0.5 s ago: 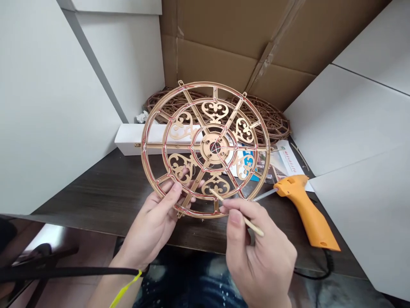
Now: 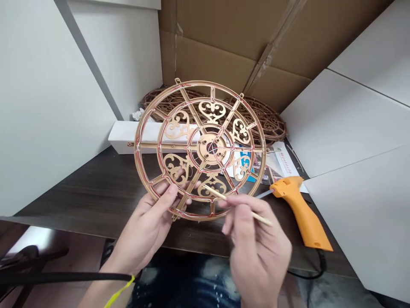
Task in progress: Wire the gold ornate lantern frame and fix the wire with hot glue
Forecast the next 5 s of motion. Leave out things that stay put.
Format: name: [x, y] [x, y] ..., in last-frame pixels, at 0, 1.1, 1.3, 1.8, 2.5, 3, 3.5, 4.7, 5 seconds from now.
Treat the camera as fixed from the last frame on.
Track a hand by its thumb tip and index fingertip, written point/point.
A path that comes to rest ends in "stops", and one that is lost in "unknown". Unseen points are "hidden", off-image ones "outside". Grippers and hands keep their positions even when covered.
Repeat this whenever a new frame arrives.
gold ornate round lantern frame: [208, 149] [197, 145] [201, 146] [204, 147] [207, 149] [204, 162] [205, 159] [205, 162] [204, 163]
thin wooden stick: [238, 205] [210, 228] [245, 224] [246, 223] [223, 232] [217, 230] [218, 228] [213, 228] [208, 229]
left hand: [180, 182]/[185, 174] [176, 181]/[181, 170] [181, 186]/[188, 174] [184, 190]/[189, 175] [188, 187]/[192, 178] [179, 181]/[192, 182] [178, 183]/[190, 178] [185, 189]/[196, 181] [186, 191]/[195, 178]
right hand: [241, 206]/[230, 201] [229, 232]/[210, 230] [265, 226]/[246, 232] [259, 223]/[246, 224] [226, 241]/[214, 231] [216, 245]/[205, 227] [215, 239]/[205, 226] [208, 234]/[203, 222] [210, 236]/[199, 226]

